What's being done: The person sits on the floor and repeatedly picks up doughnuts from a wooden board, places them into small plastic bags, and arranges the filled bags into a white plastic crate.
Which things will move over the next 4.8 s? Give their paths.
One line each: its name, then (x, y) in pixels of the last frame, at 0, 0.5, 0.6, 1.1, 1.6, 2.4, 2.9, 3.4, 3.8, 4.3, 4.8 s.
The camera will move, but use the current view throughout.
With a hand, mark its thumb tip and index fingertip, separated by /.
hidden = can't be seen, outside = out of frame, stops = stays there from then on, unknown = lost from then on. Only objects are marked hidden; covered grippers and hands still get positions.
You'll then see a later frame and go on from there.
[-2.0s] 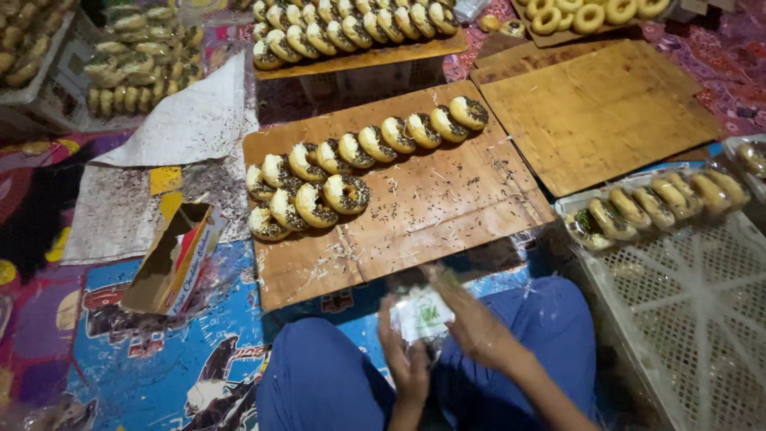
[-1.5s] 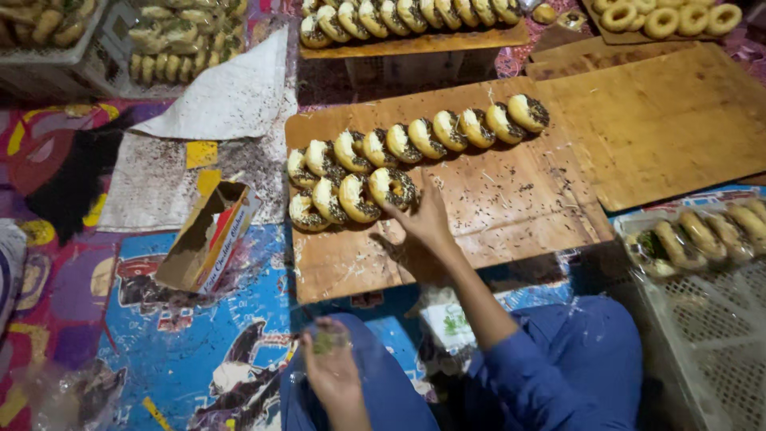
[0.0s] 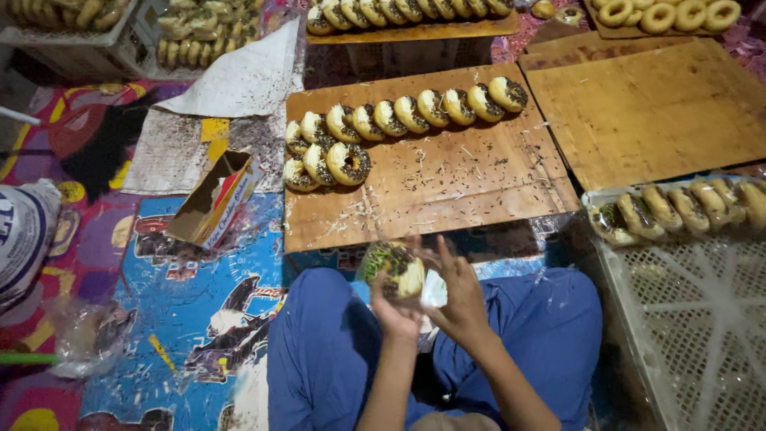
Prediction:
doughnut with chocolate and cheese topping: (396, 271) (459, 336) (465, 336) (453, 340) (356, 261) (382, 299) (379, 311) (326, 315) (378, 277) hidden hidden
clear plastic bag with green logo: (388, 268) (449, 330) (457, 336) (450, 342) (351, 265) (385, 311) (382, 319) (330, 321) (379, 281) hidden hidden
clear plastic bag with green logo: hidden hidden hidden hidden hidden (432, 278) (432, 278) (432, 278) (428, 287) (417, 276) (382, 265)
left hand: (376, 267)/(387, 237) (430, 291)/(429, 269) (449, 306)/(451, 295) (430, 318)/(430, 315) (356, 292)/(344, 269) (344, 269)/(351, 278) (338, 275)/(344, 279) (309, 319)/(305, 330) (371, 269)/(361, 269) (414, 260)/(407, 253) (367, 271)/(361, 242)
right hand: (414, 303)/(441, 234) (449, 304)/(441, 288) (450, 296)/(449, 279) (454, 320)/(440, 299) (450, 306)/(448, 286) (456, 285)/(472, 295) (398, 262)/(396, 268) (375, 308)/(378, 311) (429, 258)/(429, 248) (437, 278)/(430, 270) (387, 297)/(391, 245)

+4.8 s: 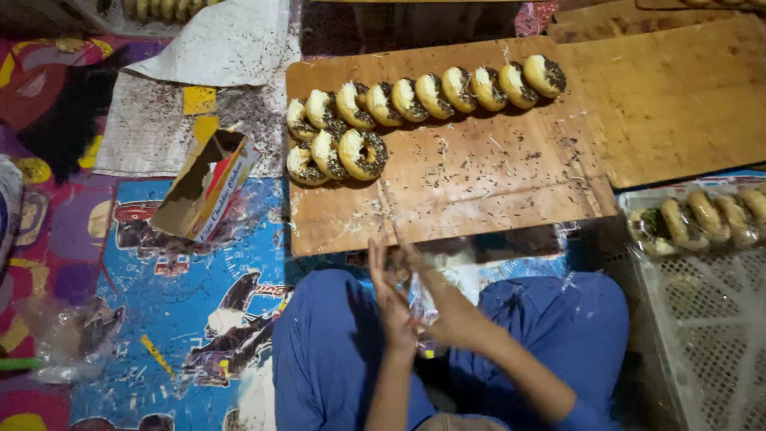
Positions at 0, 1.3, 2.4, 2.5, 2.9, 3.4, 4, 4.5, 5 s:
doughnut with chocolate and cheese topping: (361, 154) (420, 191) (434, 302) (433, 308) (499, 401) (472, 403) (429, 318) (413, 357) (382, 352)
clear plastic bag with green logo: (409, 287) (329, 305) (417, 295) (420, 299) (488, 387) (469, 396) (426, 317) (413, 361) (382, 354)
left hand: (391, 292)/(380, 254) (282, 302)/(310, 275) (425, 317)/(437, 259) (431, 318)/(437, 263) (464, 356)/(466, 344) (451, 367)/(451, 364) (437, 371)/(414, 340) (378, 315)/(381, 323) (348, 313)/(349, 320)
right hand: (411, 317)/(415, 258) (405, 204)/(459, 148) (452, 343)/(484, 308) (463, 352)/(475, 356) (477, 354)/(477, 340) (478, 375)/(467, 358) (429, 341)/(435, 309) (438, 299)/(429, 314) (472, 286)/(469, 272)

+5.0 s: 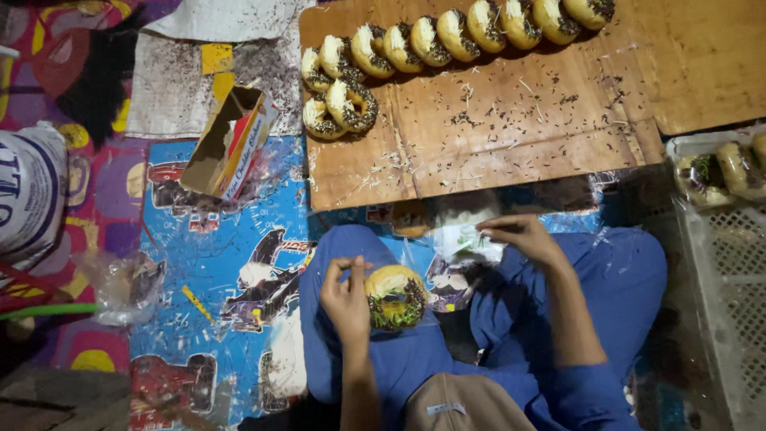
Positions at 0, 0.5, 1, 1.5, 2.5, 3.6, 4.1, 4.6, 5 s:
doughnut with chocolate and cheese topping: (394, 297) (390, 284) (383, 245) (410, 224) (401, 215) stops
doughnut with chocolate and cheese topping: (351, 105) (351, 105) (351, 105) (351, 105) (341, 90) (455, 245) (437, 247) (512, 348) (499, 347)
clear plastic bag with green logo: (394, 299) (391, 287) (384, 246) (409, 225) (401, 217) stops
clear plastic bag with green logo: (464, 237) (464, 237) (464, 237) (460, 233) (316, 244) (400, 227) (444, 261) (528, 363) (517, 363)
left hand: (360, 259)/(361, 266) (360, 259)/(357, 264) (366, 255)/(358, 265) (419, 224)/(397, 210) (293, 255)/(302, 245) (363, 232)/(378, 198) (415, 247)/(420, 197) (487, 297)/(493, 292) (474, 304)/(470, 304)
right hand: (487, 237)/(485, 223) (417, 250)/(415, 255) (439, 237)/(444, 236) (464, 217)/(463, 211) (338, 121)/(372, 54) (451, 273)/(509, 196) (453, 285)/(480, 249) (492, 290)/(490, 267) (501, 310)/(486, 290)

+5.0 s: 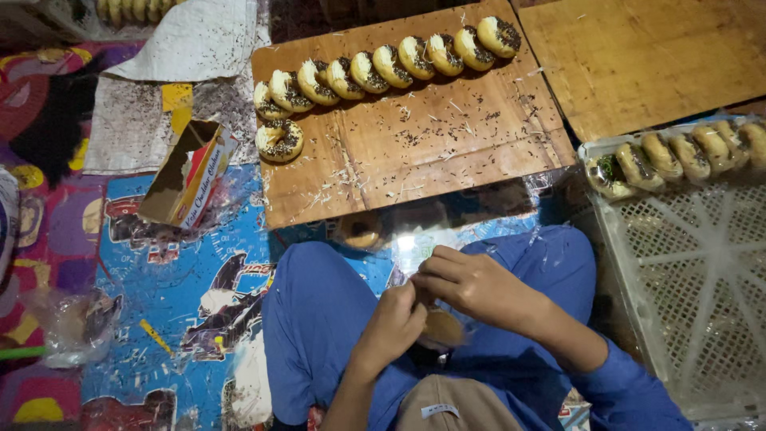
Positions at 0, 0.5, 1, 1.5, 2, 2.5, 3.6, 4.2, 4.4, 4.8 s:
doughnut with chocolate and cheese topping: (438, 328) (362, 252) (395, 305) (379, 313) (337, 288) (364, 234) hidden (356, 228) stops
doughnut with chocolate and cheese topping: (279, 140) (279, 140) (279, 140) (279, 140) (279, 140) (279, 140) (277, 139) (408, 143) (407, 144) (385, 255)
clear plastic bag with green logo: (438, 327) (361, 251) (392, 304) (379, 315) (339, 289) (364, 234) hidden (357, 229) stops
clear plastic bag with green logo: (419, 245) (419, 245) (419, 245) (419, 245) (419, 245) (419, 253) (231, 271) (292, 250) (310, 234) (345, 228)
left hand: (423, 298)/(420, 299) (363, 282)/(339, 251) (357, 263)/(369, 271) (349, 278)/(354, 283) (320, 293)/(319, 302) (344, 235)/(332, 227) (220, 293)/(229, 281) (263, 261)/(277, 255) (273, 248)/(293, 236) (312, 248)/(321, 224)
right hand: (440, 296)/(425, 279) (425, 284)/(422, 248) (415, 258)/(406, 276) (399, 257)/(397, 277) (375, 280)/(378, 292) (427, 231)/(425, 225) (268, 158)/(281, 106) (413, 175)/(440, 111) (405, 168)/(427, 113) (394, 282)/(424, 210)

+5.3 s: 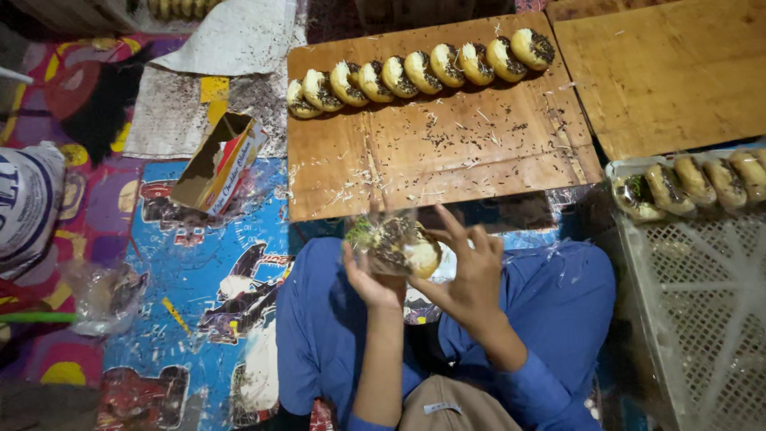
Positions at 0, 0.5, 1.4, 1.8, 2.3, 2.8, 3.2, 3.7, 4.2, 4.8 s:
doughnut with chocolate and cheese topping: (405, 250) (406, 263) (422, 253) (392, 254) (402, 258) (448, 338) (437, 330) (387, 251) (390, 307) (369, 301)
clear plastic bag with green logo: (379, 238) (385, 251) (391, 250) (377, 255) (397, 252) (454, 333) (446, 325) (387, 245) (386, 302) (359, 292)
left hand: (349, 244)/(355, 216) (350, 251)/(352, 211) (350, 245)/(348, 213) (377, 268)/(368, 207) (375, 245)/(389, 222) (427, 293)/(437, 289) (419, 298)/(418, 299) (399, 299)/(356, 266) (361, 258)/(375, 268) (335, 253)/(345, 261)
right hand: (408, 276)/(443, 205) (417, 294)/(444, 220) (437, 282)/(470, 210) (398, 294)/(437, 223) (422, 290)/(418, 288) (438, 292)/(427, 279) (455, 280)/(446, 264) (406, 289)/(411, 250) (406, 272)/(398, 267) (389, 248)/(390, 262)

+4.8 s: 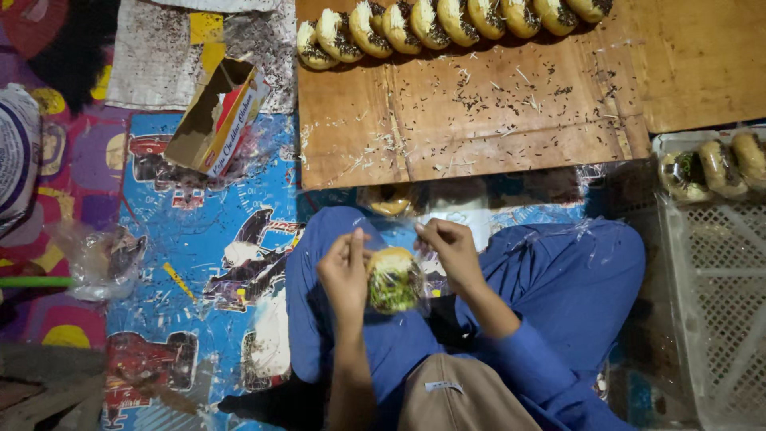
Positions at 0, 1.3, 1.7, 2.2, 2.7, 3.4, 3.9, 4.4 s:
doughnut with chocolate and cheese topping: hidden hidden (387, 209) (350, 287) (519, 257) outside outside outside
doughnut with chocolate and cheese topping: hidden hidden (393, 218) (357, 310) (532, 280) outside outside outside
doughnut with chocolate and cheese topping: (388, 199) hidden (398, 230) (366, 330) (534, 299) outside outside outside
doughnut with chocolate and cheese topping: (393, 280) (391, 221) (404, 253) (384, 349) (518, 321) (730, 236) (728, 240) (729, 243)
clear plastic bag with green logo: hidden hidden (387, 208) (350, 286) (519, 256) outside outside outside
clear plastic bag with green logo: hidden hidden (393, 218) (357, 309) (533, 279) outside outside outside
clear plastic bag with green logo: (389, 200) hidden (398, 230) (366, 330) (534, 299) outside outside outside
clear plastic bag with green logo: (393, 283) (391, 222) (404, 253) (384, 349) (518, 321) (730, 236) (728, 240) (729, 243)
left hand: (359, 232)/(369, 239) (388, 198)/(388, 199) (402, 260)/(362, 221) (386, 373)/(379, 314) (553, 319)/(547, 254) (751, 253)/(730, 201) (737, 270)/(722, 220) (450, 241)/(434, 223)
right hand: (418, 227)/(417, 241) (405, 207)/(410, 202) (400, 265)/(415, 214) (384, 360)/(362, 290) (514, 344)/(523, 260) outside outside (486, 237)/(486, 225)

